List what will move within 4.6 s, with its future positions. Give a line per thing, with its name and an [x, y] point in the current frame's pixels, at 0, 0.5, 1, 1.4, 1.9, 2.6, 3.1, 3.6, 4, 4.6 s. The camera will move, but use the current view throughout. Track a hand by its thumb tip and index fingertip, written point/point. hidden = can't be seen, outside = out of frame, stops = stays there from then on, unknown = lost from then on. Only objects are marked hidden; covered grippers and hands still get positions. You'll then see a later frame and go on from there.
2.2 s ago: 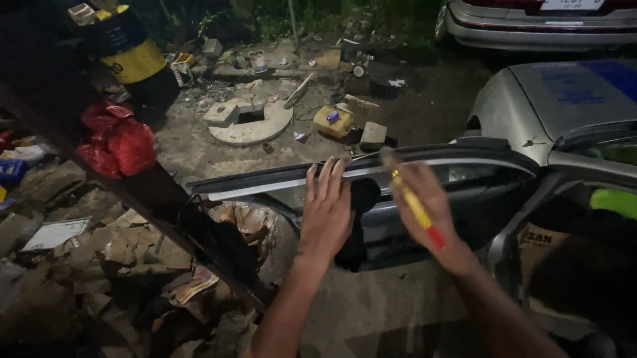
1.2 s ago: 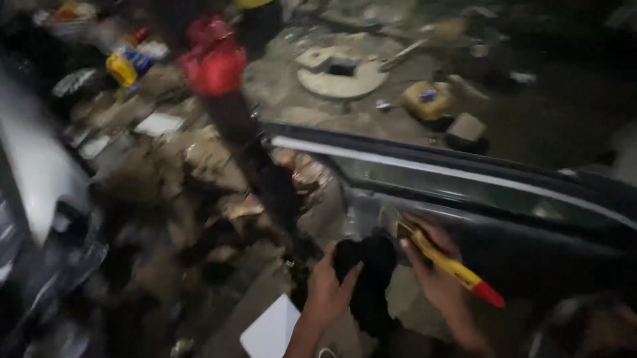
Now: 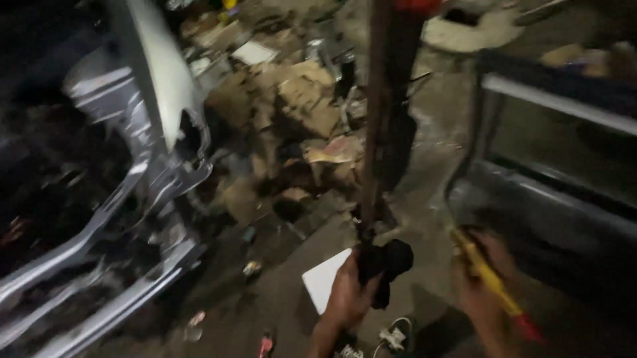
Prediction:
yellow paintbrush with red tip: [488, 276] outside outside outside [561, 185] [568, 174] [601, 193] outside outside [571, 287]
black cloth rag: [386, 266] [558, 187] [565, 169] [545, 159] [503, 119] [475, 128] [478, 133] [496, 142] [526, 172] [492, 222]
left hand: [379, 271]/[369, 248] [546, 193]/[542, 150] [549, 160]/[584, 123] [532, 150]/[556, 117] [499, 114]/[525, 85] [489, 109]/[501, 85] [498, 108]/[508, 83] [498, 126]/[515, 94] [517, 185]/[517, 155] [481, 225]/[487, 210]
right hand: [462, 254]/[468, 231] outside outside outside [537, 133]/[568, 117] [560, 135]/[593, 113] [577, 145]/[615, 132] outside outside [570, 271]/[588, 264]

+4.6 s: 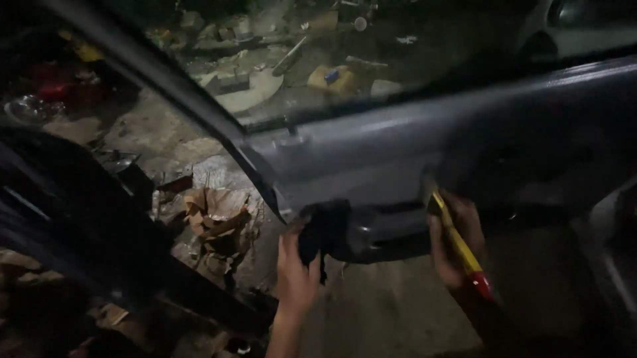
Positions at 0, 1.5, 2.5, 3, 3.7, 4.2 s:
yellow paintbrush with red tip: [456, 239] [420, 243] [390, 254] [348, 234] [355, 229] [327, 270]
black cloth rag: [322, 231] [333, 274] [343, 302] [368, 311] [398, 236] [366, 249]
left hand: [315, 245]/[306, 220] [330, 269]/[320, 252] [359, 276]/[354, 249] [365, 263]/[348, 240] [337, 249]/[326, 235] [321, 256]/[303, 232]
right hand: [436, 219]/[441, 193] [422, 237]/[426, 238] [391, 256]/[399, 244] [358, 280]/[379, 246] [381, 253]/[376, 238] [372, 260]/[368, 247]

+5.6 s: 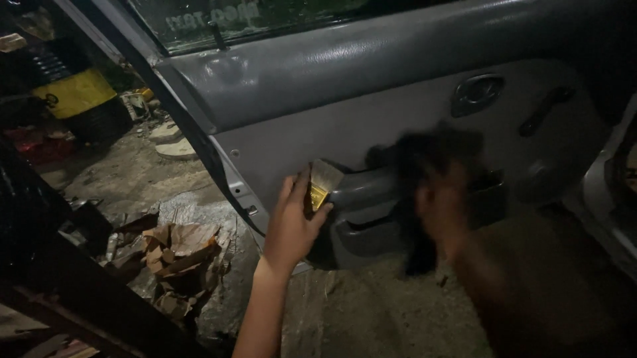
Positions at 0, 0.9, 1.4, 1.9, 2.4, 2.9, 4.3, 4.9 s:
yellow paintbrush with red tip: [320, 193] [308, 196] [309, 201] [310, 198] [342, 195] [280, 252] [246, 196] [248, 190]
black cloth rag: [423, 189] [409, 195] [406, 193] [417, 196] [360, 211] [314, 253] [336, 149] [278, 122]
left hand: [331, 203]/[309, 168] [323, 209]/[302, 173] [323, 212]/[301, 172] [325, 212]/[304, 174] [354, 201]/[358, 192] [283, 219]/[295, 218] [248, 194]/[240, 174] [259, 192]/[255, 174]
right hand: [419, 190]/[422, 168] [421, 171]/[421, 157] [418, 169]/[419, 146] [418, 174]/[415, 155] [405, 179]/[404, 158] [321, 219]/[321, 189] [323, 124]/[351, 61] [283, 120]/[226, 56]

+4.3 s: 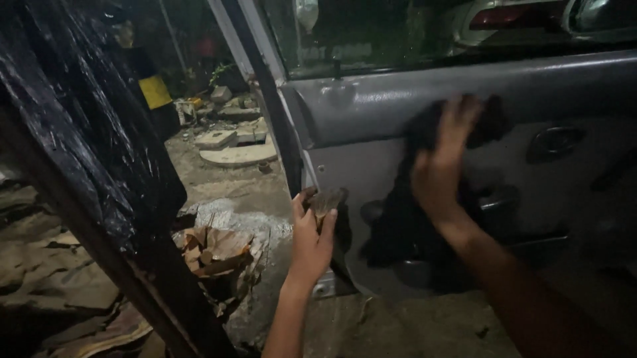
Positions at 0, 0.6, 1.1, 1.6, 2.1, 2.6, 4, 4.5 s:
yellow paintbrush with red tip: [324, 211] [325, 205] [328, 208] [356, 210] [386, 213] [369, 221] [373, 222] [377, 221]
black cloth rag: [418, 179] [370, 148] [385, 140] [406, 154] [422, 166] [420, 212] [381, 311] [380, 310]
left hand: [329, 209]/[320, 190] [337, 208]/[332, 192] [340, 206]/[326, 192] [372, 202]/[355, 198] [396, 216]/[391, 218] [380, 225]/[375, 229] [384, 230]/[375, 208] [388, 225]/[377, 208]
right hand: [411, 155]/[444, 102] [371, 146]/[338, 88] [378, 147]/[356, 91] [415, 180]/[389, 151] [428, 210]/[403, 176] [427, 267]/[398, 229] [392, 268]/[410, 264] [371, 279]/[388, 284]

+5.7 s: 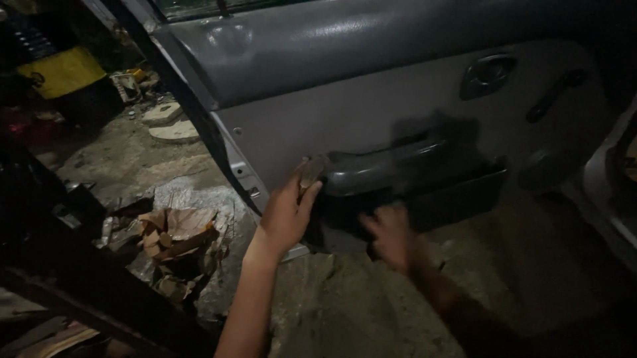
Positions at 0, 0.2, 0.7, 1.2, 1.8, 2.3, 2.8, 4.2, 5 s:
yellow paintbrush with red tip: [310, 179] [309, 178] [310, 174] [309, 178] [309, 173] [344, 223] [337, 227] [426, 151] [408, 179]
black cloth rag: [353, 217] [394, 252] [412, 208] [374, 228] [377, 200] [343, 181] [315, 257] [302, 230] [298, 233]
left hand: [319, 178]/[310, 162] [318, 183]/[309, 164] [320, 179]/[312, 185] [321, 180]/[316, 185] [322, 180]/[322, 183] [361, 175]/[356, 182] [312, 181]/[332, 181] [309, 201]/[308, 168] [307, 203]/[306, 170]
right hand: [371, 237]/[363, 214] [393, 214]/[409, 195] [395, 219]/[414, 205] [381, 213]/[389, 202] [416, 149]/[432, 140] [361, 174]/[369, 165] [344, 208]/[307, 182] [395, 153]/[411, 139] [370, 188]/[371, 169]

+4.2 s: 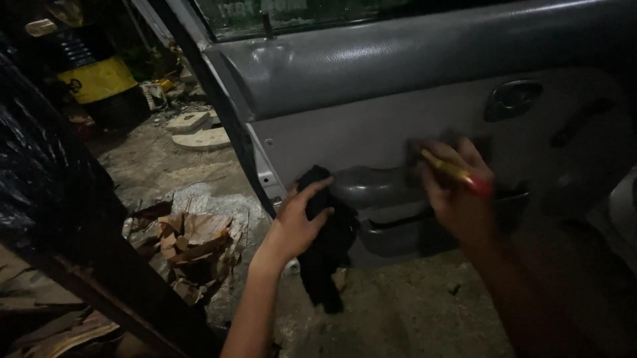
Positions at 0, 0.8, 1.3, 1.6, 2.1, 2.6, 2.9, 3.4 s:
yellow paintbrush with red tip: [448, 169] [429, 196] [422, 205] [397, 262] [373, 252] [378, 256] [383, 249] [403, 237]
black cloth rag: [323, 239] [319, 242] [320, 242] [312, 245] [307, 253] [309, 252] [310, 251] [358, 265]
left hand: [332, 212]/[332, 180] [330, 213]/[329, 181] [327, 214]/[327, 182] [322, 217]/[323, 188] [316, 233]/[320, 205] [315, 231]/[319, 205] [318, 231]/[320, 205] [361, 244]/[349, 216]
right hand: [416, 170]/[433, 157] [391, 202]/[393, 184] [394, 211]/[397, 188] [383, 250]/[380, 232] [363, 234]/[365, 223] [354, 248]/[349, 230] [368, 251]/[360, 224] [389, 240]/[391, 229]

